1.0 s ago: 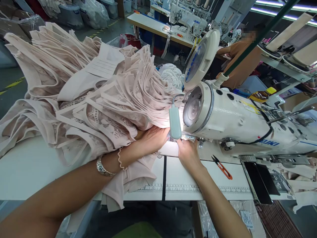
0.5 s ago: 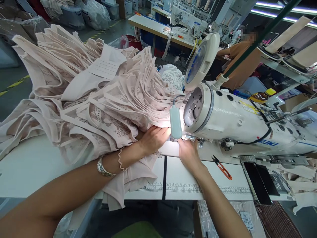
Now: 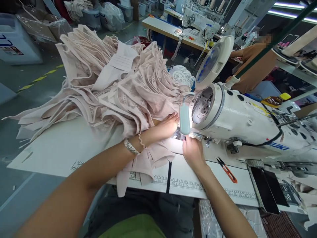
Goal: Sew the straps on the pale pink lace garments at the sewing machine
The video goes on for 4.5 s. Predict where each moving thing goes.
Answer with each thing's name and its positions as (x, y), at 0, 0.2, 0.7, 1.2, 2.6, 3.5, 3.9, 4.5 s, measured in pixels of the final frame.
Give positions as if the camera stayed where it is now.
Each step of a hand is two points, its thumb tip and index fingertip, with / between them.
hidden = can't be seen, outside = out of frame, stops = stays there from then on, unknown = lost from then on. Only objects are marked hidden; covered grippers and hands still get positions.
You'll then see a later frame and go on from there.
pale pink lace garment: hidden (134, 133) (139, 132) (140, 125) (135, 135) (131, 138) stops
right hand: (184, 141)/(181, 137) (173, 155)/(165, 147) (189, 144)/(186, 142) (207, 144)/(205, 144) (185, 140)/(183, 141) (184, 143)/(183, 147) (181, 150)/(181, 144) (180, 148)/(178, 141)

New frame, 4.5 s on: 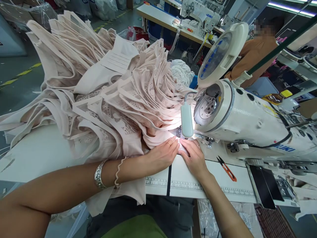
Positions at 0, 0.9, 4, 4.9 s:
pale pink lace garment: (129, 139) (129, 138) (131, 130) (131, 129)
left hand: (172, 151)/(179, 144) (178, 149)/(183, 144) (170, 144)/(175, 144) (172, 143)/(174, 144)
right hand: (180, 149)/(178, 141) (189, 144)/(180, 137) (182, 146)/(180, 143) (182, 144)/(180, 148)

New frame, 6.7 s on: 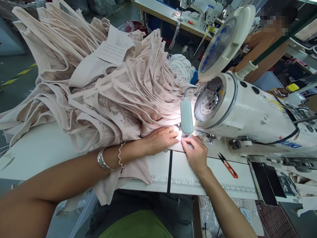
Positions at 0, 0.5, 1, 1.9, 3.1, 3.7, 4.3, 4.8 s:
pale pink lace garment: (126, 130) (125, 130) (125, 129) (126, 126) (129, 127) (130, 125) stops
left hand: (173, 139)/(173, 142) (172, 137)/(169, 142) (171, 138)/(169, 142) (170, 138)/(176, 139) (175, 129)/(175, 130) (176, 129)/(177, 128) (178, 130)/(178, 129) (175, 131)/(175, 130)
right hand: (185, 140)/(183, 143) (188, 143)/(180, 141) (188, 145)/(177, 142) (190, 143)/(179, 142) (189, 140)/(182, 133) (189, 138)/(182, 136) (191, 140)/(181, 132) (190, 141)/(180, 131)

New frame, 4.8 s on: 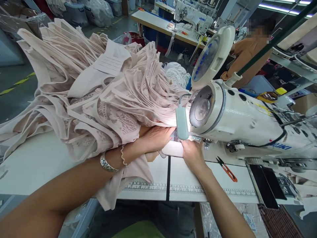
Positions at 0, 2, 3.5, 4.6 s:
pale pink lace garment: hidden hidden (138, 135) (130, 145)
right hand: (188, 145)/(178, 136) (189, 147)/(188, 148) (190, 146)/(187, 148) (182, 146)/(182, 148)

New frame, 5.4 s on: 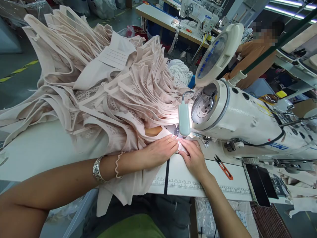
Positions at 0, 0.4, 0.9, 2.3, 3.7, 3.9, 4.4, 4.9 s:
left hand: (175, 149)/(178, 147) (171, 144)/(170, 148) (175, 149)/(182, 143) (176, 143)/(177, 143) (173, 141)/(172, 144) (173, 142)/(169, 147) (173, 141)/(170, 144) (171, 140)/(169, 145)
right hand: (182, 149)/(179, 140) (181, 144)/(177, 137) (186, 143)/(177, 135) (186, 142)/(177, 136) (180, 144)/(178, 147) (181, 142)/(178, 148) (187, 148)/(178, 143) (188, 147)/(177, 142)

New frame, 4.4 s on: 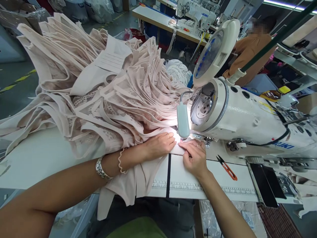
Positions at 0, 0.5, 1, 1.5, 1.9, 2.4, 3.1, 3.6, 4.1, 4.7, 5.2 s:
pale pink lace garment: (126, 138) (127, 138) (126, 136) (124, 134) (124, 133) (124, 132) (130, 129) (130, 130) stops
left hand: (173, 142)/(170, 146) (171, 141)/(170, 146) (172, 140)/(170, 145) (170, 142)/(175, 143) (172, 141)/(176, 143) (172, 138)/(177, 137) (175, 131)/(176, 133) (177, 136)/(177, 131) (178, 135)/(176, 133) (177, 135)/(178, 129) (176, 136)/(177, 130)
right hand: (188, 149)/(178, 144) (189, 148)/(178, 143) (188, 147)/(177, 145) (189, 147)/(177, 145) (188, 147)/(177, 144) (189, 145)/(177, 139) (188, 142)/(181, 134) (188, 141)/(180, 141) (190, 142)/(179, 135) stops

